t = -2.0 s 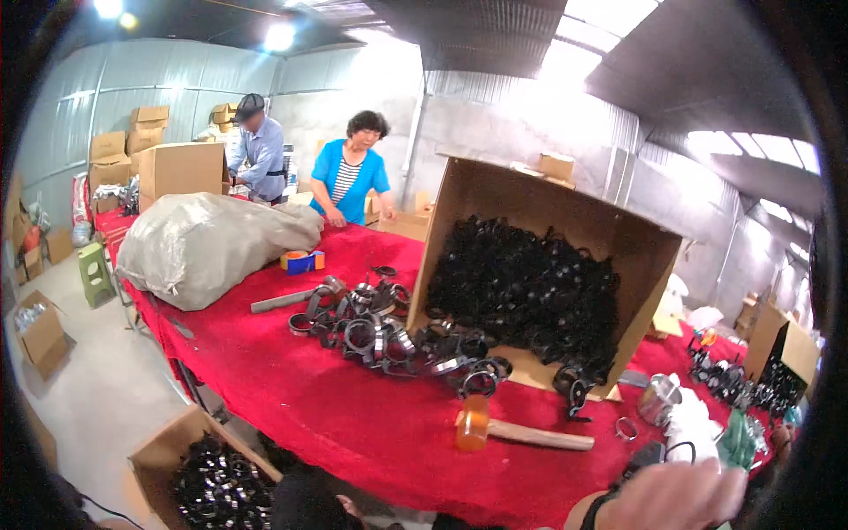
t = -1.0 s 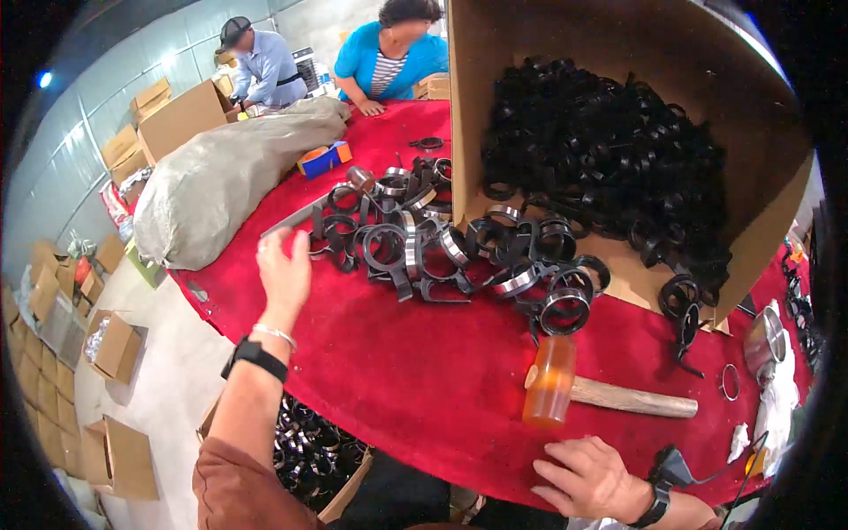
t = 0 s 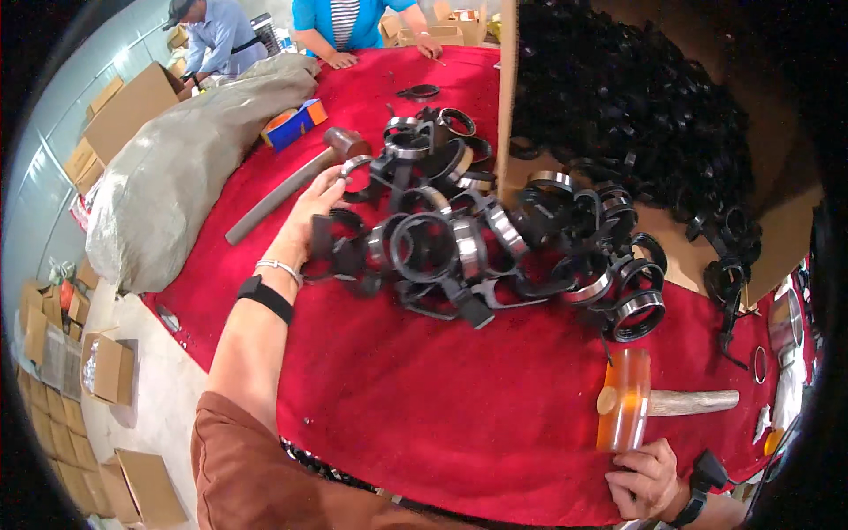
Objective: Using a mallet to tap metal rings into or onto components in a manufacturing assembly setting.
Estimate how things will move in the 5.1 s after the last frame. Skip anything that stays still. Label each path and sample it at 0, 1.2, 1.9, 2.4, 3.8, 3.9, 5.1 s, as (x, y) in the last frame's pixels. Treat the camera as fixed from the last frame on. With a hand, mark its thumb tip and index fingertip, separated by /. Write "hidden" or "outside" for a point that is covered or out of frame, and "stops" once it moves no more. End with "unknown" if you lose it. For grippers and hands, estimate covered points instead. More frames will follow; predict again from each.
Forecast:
orange mallet with wooden handle: (647, 401) (647, 401) (645, 376) (636, 382) (522, 472) (528, 474) (387, 409)
black handled ring with metal band: (337, 236) (329, 304) (390, 416) (408, 427) stops
left hand: (341, 182)/(345, 169) (286, 357)/(287, 337) (365, 470)/(388, 477) (389, 477)/(411, 477) (393, 486)/(410, 484) (393, 487)/(409, 486) (386, 485)/(395, 494)
right hand: (616, 485)/(613, 477) (608, 474)/(608, 472) (667, 413)/(686, 380) (653, 408)/(675, 386) outside/(549, 514) outside/(538, 518) (463, 487)/(429, 449)

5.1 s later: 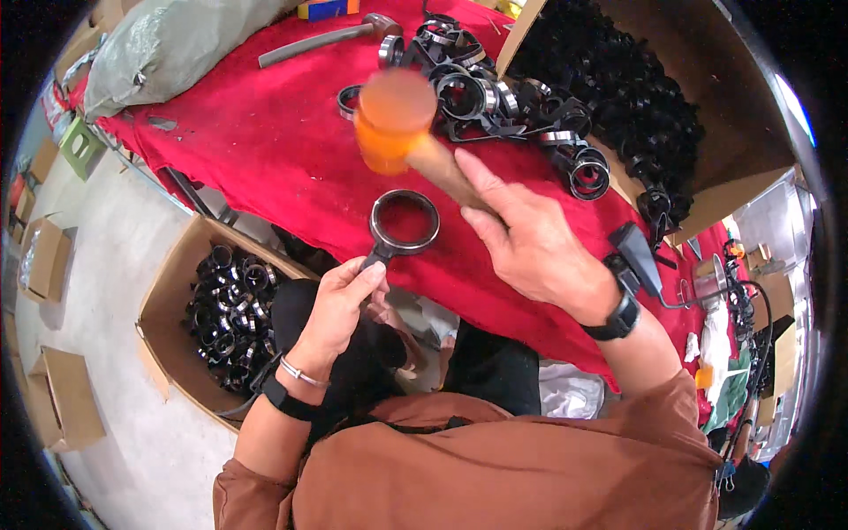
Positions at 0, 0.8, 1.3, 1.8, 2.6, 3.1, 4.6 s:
orange mallet with wooden handle: (421, 148) (490, 152) (474, 253) (461, 256) (541, 222) (541, 218) (459, 192)
black handled ring with metal band: (403, 225) (401, 225) (399, 221) (376, 230) hidden hidden hidden
black handled ring with metal band: (351, 102) (351, 102) (351, 102) (351, 102) (391, 97) (395, 196) (406, 221)
left hand: (378, 264)/(382, 282) (372, 264)/(377, 280) (374, 263)/(379, 278) (345, 273)/(354, 280) (399, 97)/(395, 90) (356, 241)/(354, 238) (385, 255)/(397, 276)
right hand: (480, 219)/(468, 156) (517, 236)/(512, 195) (500, 322)/(523, 263) (499, 326)/(509, 267) (577, 259)/(558, 237) (576, 252)/(556, 233) (491, 298)/(510, 216)

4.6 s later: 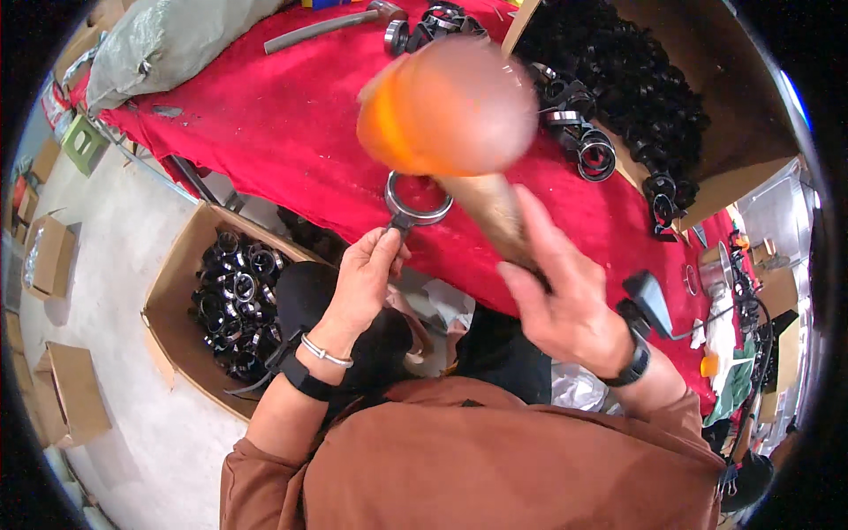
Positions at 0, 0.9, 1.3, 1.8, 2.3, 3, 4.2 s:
orange mallet with wooden handle: (470, 166) (415, 166) (493, 162) (504, 193) (519, 214) (584, 196) (576, 203)
black handled ring with metal band: (422, 89) (422, 89) (422, 89) (422, 89) (422, 89) (422, 89) (375, 173)
left hand: (395, 231)/(407, 253) (395, 237)/(404, 250) (386, 237)/(396, 252) (382, 241)/(391, 251) (385, 234)/(394, 252) (254, 193)/(240, 174) (370, 212)/(360, 228)
right hand: (503, 270)/(521, 186) (475, 235)/(468, 174) (520, 227)/(516, 193) (526, 280)/(527, 237) (516, 314)/(552, 248) (605, 251)/(592, 227) (600, 250)/(581, 229)

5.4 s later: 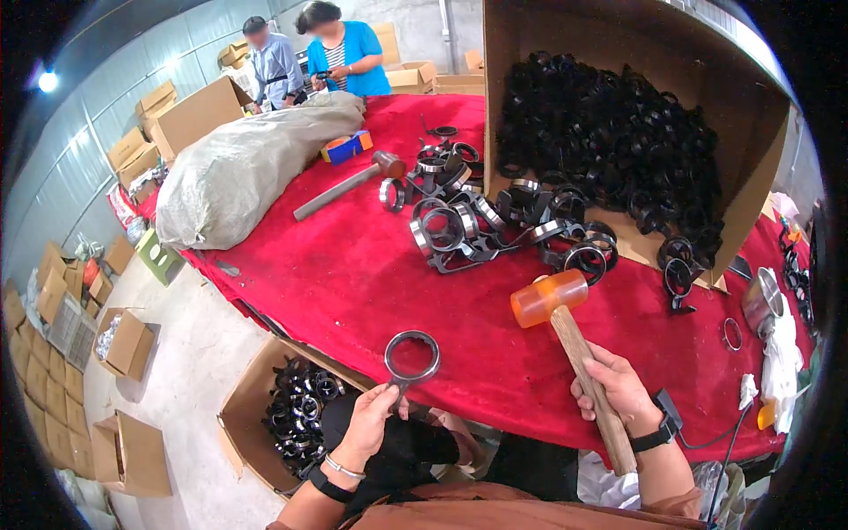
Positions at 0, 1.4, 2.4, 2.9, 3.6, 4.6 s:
orange mallet with wooden handle: (560, 318) (559, 316) (558, 314) (475, 385) (376, 269) (461, 314)
black handled ring with metal band: (411, 360) (415, 365) (417, 346) (421, 346) (423, 348) (426, 353)
right hand: (589, 361)/(575, 341) (587, 361)/(573, 341) (578, 367)/(574, 344) (504, 446)/(504, 403) (448, 359)/(426, 298) (490, 369)/(496, 331)

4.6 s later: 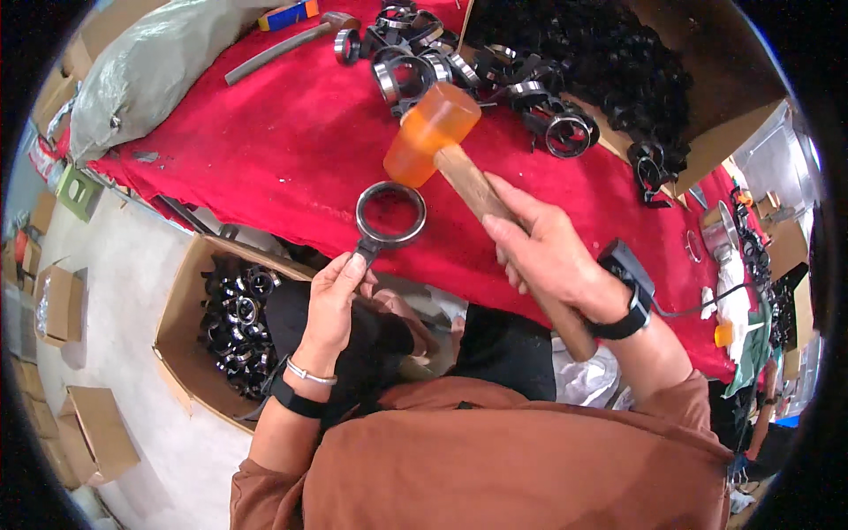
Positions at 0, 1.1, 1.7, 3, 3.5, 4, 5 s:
orange mallet with wooden handle: (449, 159) (601, 169) (571, 179) (525, 207) (470, 257) (359, 181) (433, 159)
black handled ring with metal band: (411, 77) (411, 77) (400, 79) (383, 200) (385, 206) (389, 216) (387, 219)
left hand: (357, 259)/(369, 268) (180, 277)/(171, 272) (425, 120)/(420, 112) (366, 247)/(380, 261) (369, 254)/(379, 271) (374, 258)/(382, 274) (363, 261)/(369, 279)
right hand: (490, 224)/(487, 184) (619, 234)/(615, 200) (600, 226)/(583, 204) (546, 303)/(556, 241) (511, 323)/(511, 269) (435, 247)/(413, 179) (485, 196)/(478, 151)

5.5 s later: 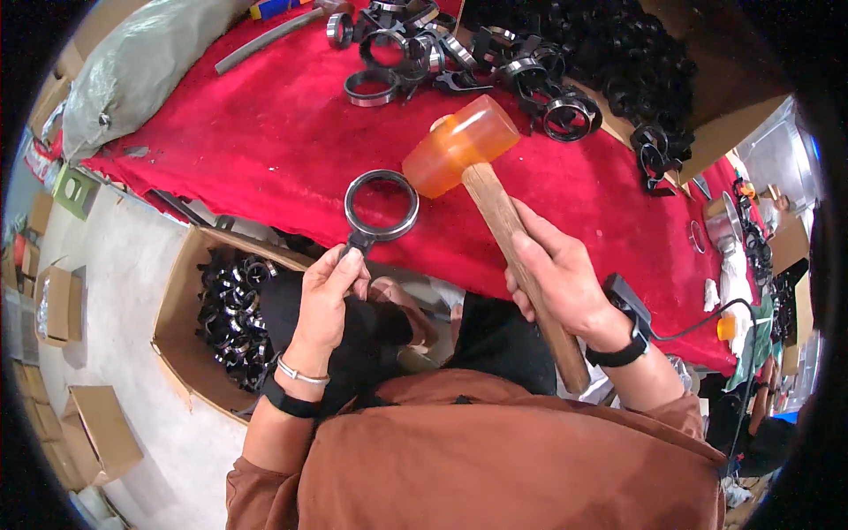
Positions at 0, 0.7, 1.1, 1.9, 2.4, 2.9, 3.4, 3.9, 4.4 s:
orange mallet with wooden handle: (477, 174) (581, 171) (559, 175) (561, 176) (577, 178) (538, 168) (448, 180) (372, 155) (374, 158)
black handled ring with metal band: (380, 208) (224, 289) hidden hidden hidden hidden hidden hidden hidden
black handled ring with metal band: (372, 87) (372, 87) (403, 61) (369, 197) (385, 210) (381, 192) (390, 201) stops
left hand: (354, 253)/(363, 270) (186, 295)/(183, 290) (432, 75)/(401, 50) (336, 243)/(343, 257) (368, 256)/(387, 265) (364, 234)/(378, 242) (373, 243)/(386, 244) (368, 243)/(378, 251) (364, 242)/(372, 248)
right hand: (517, 244)/(508, 204) (603, 236)/(598, 201) (596, 222)/(576, 203) (598, 221)/(577, 203) (567, 274)/(574, 222) (538, 281)/(551, 206) (479, 277)/(482, 204) (434, 201)/(422, 148) (445, 208)/(435, 150)

